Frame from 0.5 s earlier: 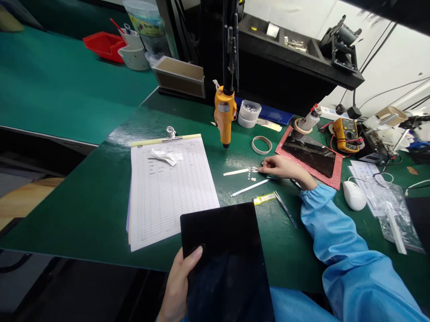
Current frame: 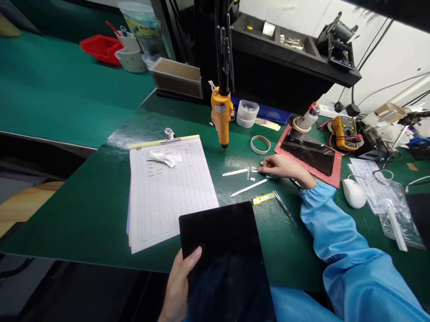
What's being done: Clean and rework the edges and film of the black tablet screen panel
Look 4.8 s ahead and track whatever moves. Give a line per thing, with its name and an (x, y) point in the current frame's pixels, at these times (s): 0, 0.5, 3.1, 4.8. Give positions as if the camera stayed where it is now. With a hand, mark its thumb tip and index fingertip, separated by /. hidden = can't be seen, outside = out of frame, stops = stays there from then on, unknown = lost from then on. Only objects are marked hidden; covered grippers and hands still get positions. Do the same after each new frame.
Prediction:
right hand: (253, 172)/(258, 170) (252, 172)/(257, 169) (251, 162)/(267, 174) (251, 173)/(260, 174)

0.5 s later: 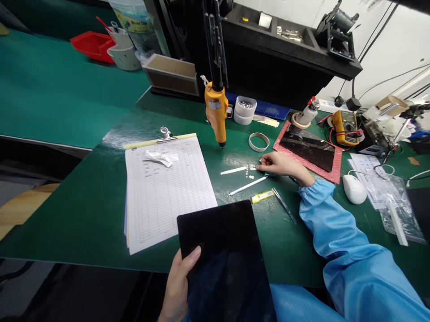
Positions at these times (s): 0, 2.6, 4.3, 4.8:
right hand: (252, 170)/(256, 167) (250, 161)/(266, 172) (250, 171)/(260, 172) (250, 171)/(259, 172)

